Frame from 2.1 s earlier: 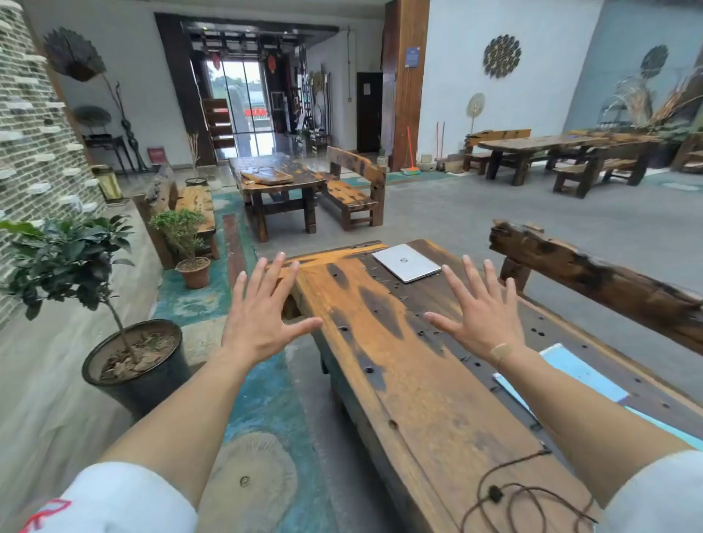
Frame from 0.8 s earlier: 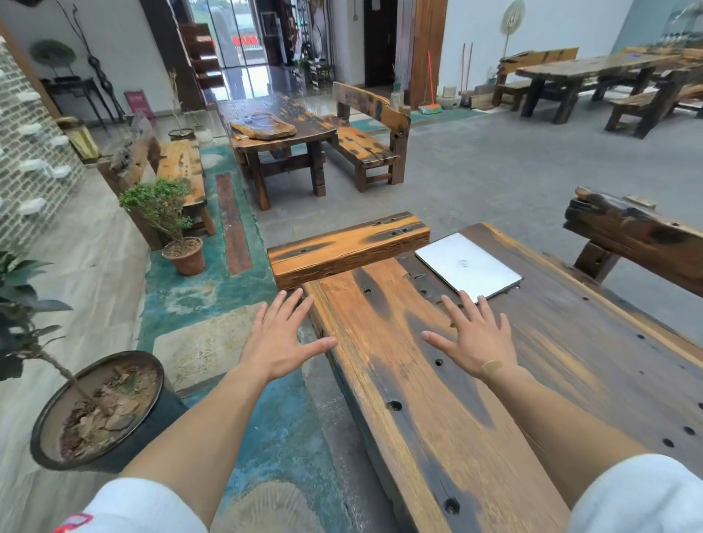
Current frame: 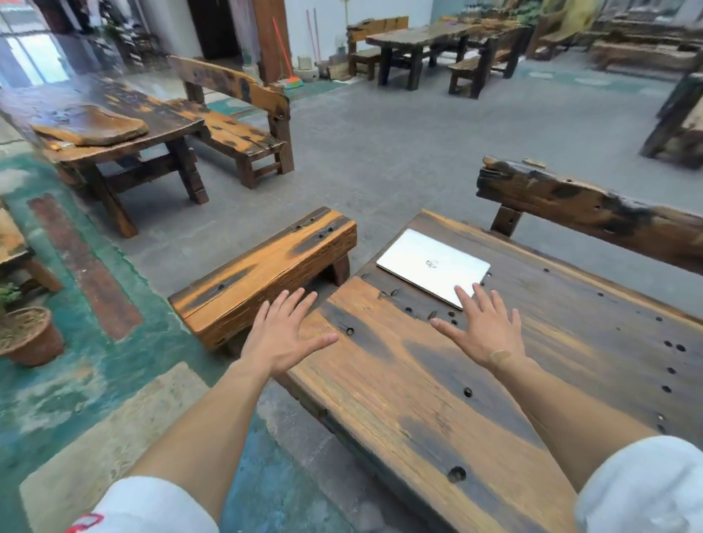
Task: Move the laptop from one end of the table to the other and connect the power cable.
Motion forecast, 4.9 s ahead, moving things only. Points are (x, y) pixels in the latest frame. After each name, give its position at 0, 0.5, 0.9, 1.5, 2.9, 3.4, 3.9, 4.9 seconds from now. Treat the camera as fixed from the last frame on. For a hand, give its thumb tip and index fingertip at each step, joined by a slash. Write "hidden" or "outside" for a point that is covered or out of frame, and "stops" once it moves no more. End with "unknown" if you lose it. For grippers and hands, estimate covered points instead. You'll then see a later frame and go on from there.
silver HP laptop: (433, 266) (433, 266) (433, 266) (433, 266) (438, 261) (455, 287) (562, 412) outside
left hand: (336, 332)/(315, 288) (377, 266)/(365, 239) (395, 248)/(387, 231) (406, 247)/(398, 236) (415, 242)/(398, 238) (429, 261)/(419, 261) (530, 355)/(511, 336) outside
right hand: (434, 317)/(459, 284) (457, 275)/(486, 262) (474, 269)/(504, 266) (466, 270)/(491, 277) (473, 275)/(495, 282) (500, 313)/(531, 326) (636, 492)/outside outside

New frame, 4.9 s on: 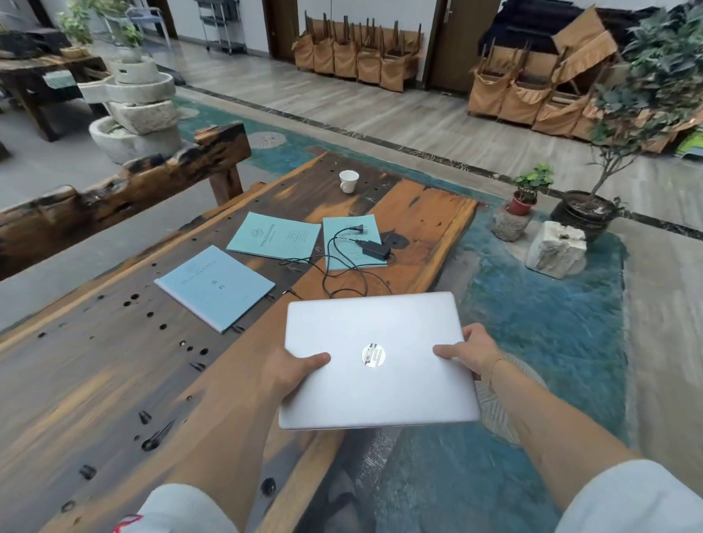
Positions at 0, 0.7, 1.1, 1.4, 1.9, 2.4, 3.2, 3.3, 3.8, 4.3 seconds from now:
silver HP laptop: (376, 358) (308, 323) (268, 344) (269, 353) (274, 364) (273, 361) (272, 362) (272, 361) (271, 358) (271, 356)
left hand: (327, 354)/(308, 351) (266, 332)/(246, 336) (234, 363)/(205, 388) (238, 372)/(210, 405) (243, 385)/(219, 420) (240, 381)/(217, 415) (246, 392)/(214, 419) (251, 394)/(219, 422) (261, 406)/(232, 431) (300, 384)/(269, 355)
right hand: (435, 349)/(458, 338) (346, 296)/(360, 284) (300, 305)/(309, 292) (296, 309)/(303, 299) (297, 320)/(304, 310) (294, 319)/(302, 314) (308, 325)/(307, 312) (315, 327)/(313, 316) (324, 327)/(318, 325) (324, 320)/(320, 319)

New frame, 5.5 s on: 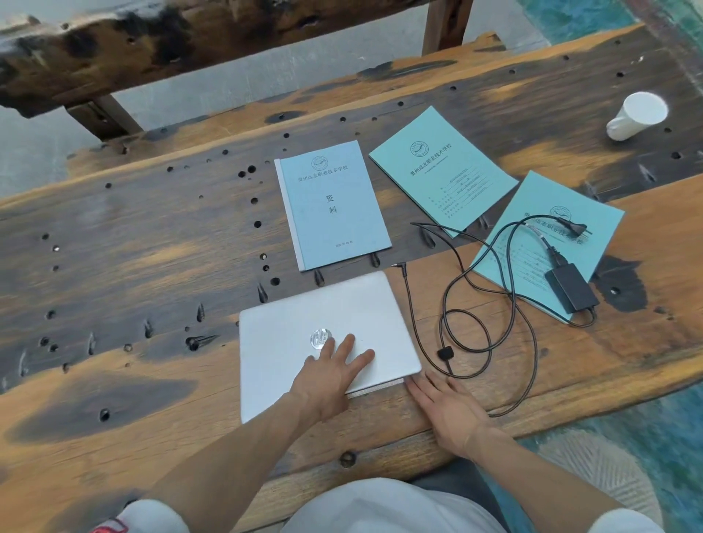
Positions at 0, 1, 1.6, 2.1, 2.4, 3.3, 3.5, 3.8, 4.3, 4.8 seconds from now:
silver HP laptop: (324, 343) (314, 318) (313, 318) (322, 305) stops
left hand: (339, 394)/(366, 349) (287, 223)/(288, 223) (308, 253)/(305, 234) (396, 320)/(376, 282) (404, 316)/(377, 276) stops
right hand: (438, 414)/(408, 369) (434, 399)/(403, 370) (413, 358)/(401, 358) (415, 274)/(421, 275) (403, 270)/(414, 270) (401, 285)/(404, 285) stops

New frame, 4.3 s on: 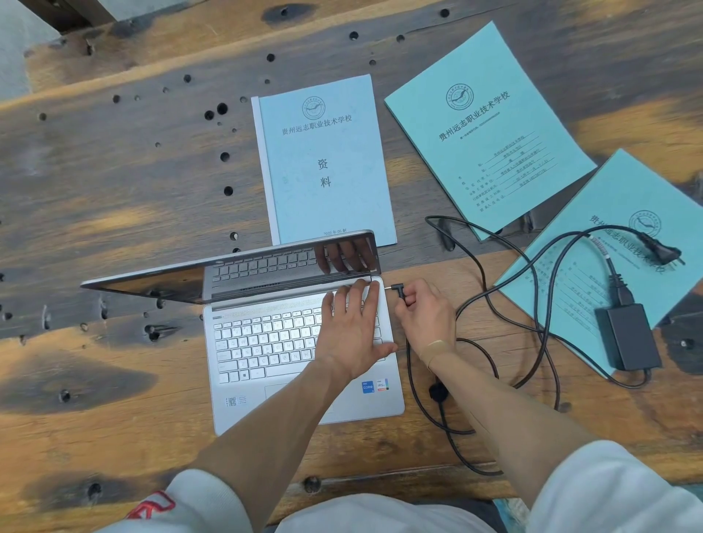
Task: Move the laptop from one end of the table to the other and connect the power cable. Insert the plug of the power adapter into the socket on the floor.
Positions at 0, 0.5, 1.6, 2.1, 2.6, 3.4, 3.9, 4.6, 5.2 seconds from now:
black power adapter with cable: (628, 336) (628, 337) (627, 336) (627, 336) (627, 336) (627, 336) (632, 333) (668, 339) outside
left hand: (396, 340)/(370, 281) (396, 340)/(371, 281) (387, 356)/(370, 291) (395, 362)/(385, 299) (490, 406)/(488, 330) (658, 379)/(623, 311) (586, 278)/(555, 254) (607, 260)/(607, 258) outside
right hand: (402, 301)/(405, 297) (403, 299)/(405, 294) (394, 324)/(397, 303) (444, 363)/(477, 316) (622, 463)/(702, 424) outside (638, 356)/(679, 325) (662, 364)/(697, 344) outside

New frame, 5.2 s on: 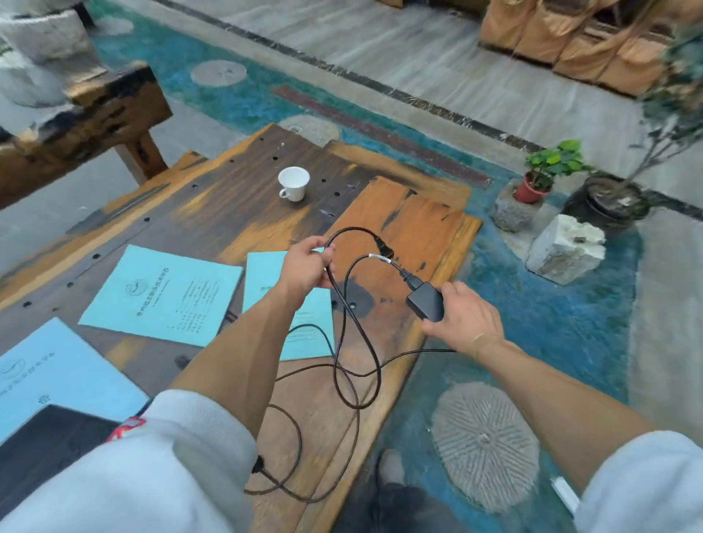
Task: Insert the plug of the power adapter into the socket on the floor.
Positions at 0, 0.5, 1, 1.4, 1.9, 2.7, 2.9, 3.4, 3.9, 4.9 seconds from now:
black power adapter with cable: (426, 302) (592, 379) outside outside outside (652, 508) (590, 488) (533, 486) (532, 498) (528, 500)
left hand: (331, 248)/(333, 248) (488, 274)/(494, 272) outside outside outside (635, 414)/(635, 412) (589, 416)/(588, 415) (555, 431)/(552, 429) (556, 446)/(554, 447) (577, 483)/(574, 479)
right hand: (424, 320)/(438, 297) (588, 405)/(613, 378) outside outside outside (647, 514)/(658, 501) (587, 496)/(596, 489) (528, 491)/(538, 486) (541, 493)/(546, 493) (578, 494)/(579, 480)

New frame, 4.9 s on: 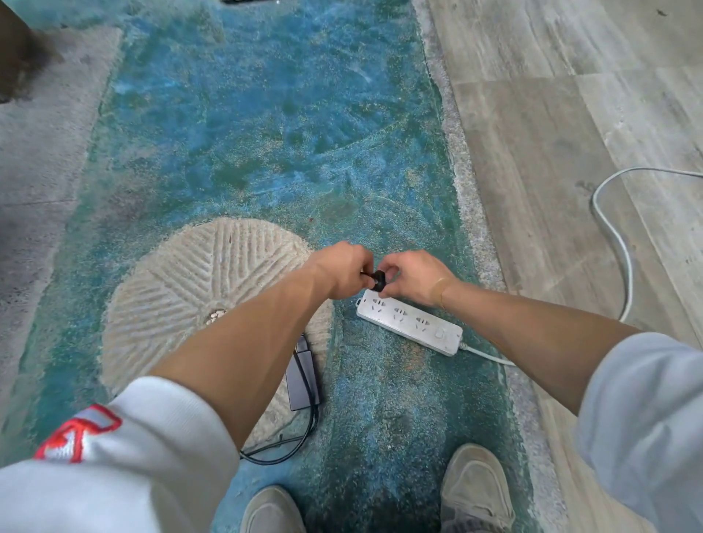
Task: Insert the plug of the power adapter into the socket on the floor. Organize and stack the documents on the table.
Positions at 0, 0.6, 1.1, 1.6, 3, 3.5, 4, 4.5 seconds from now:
black power adapter with cable: (302, 377) (297, 387) (297, 396) (298, 406) (264, 408) stops
white power strip: (409, 323) (398, 318) (399, 318) (403, 319) (433, 318) (433, 318) (433, 318) hidden
left hand: (368, 279)/(365, 275) (361, 300)/(364, 296) (370, 309)/(368, 304) (369, 308)/(369, 308) unknown
right hand: (379, 298)/(379, 271) (404, 344)/(401, 306) stops

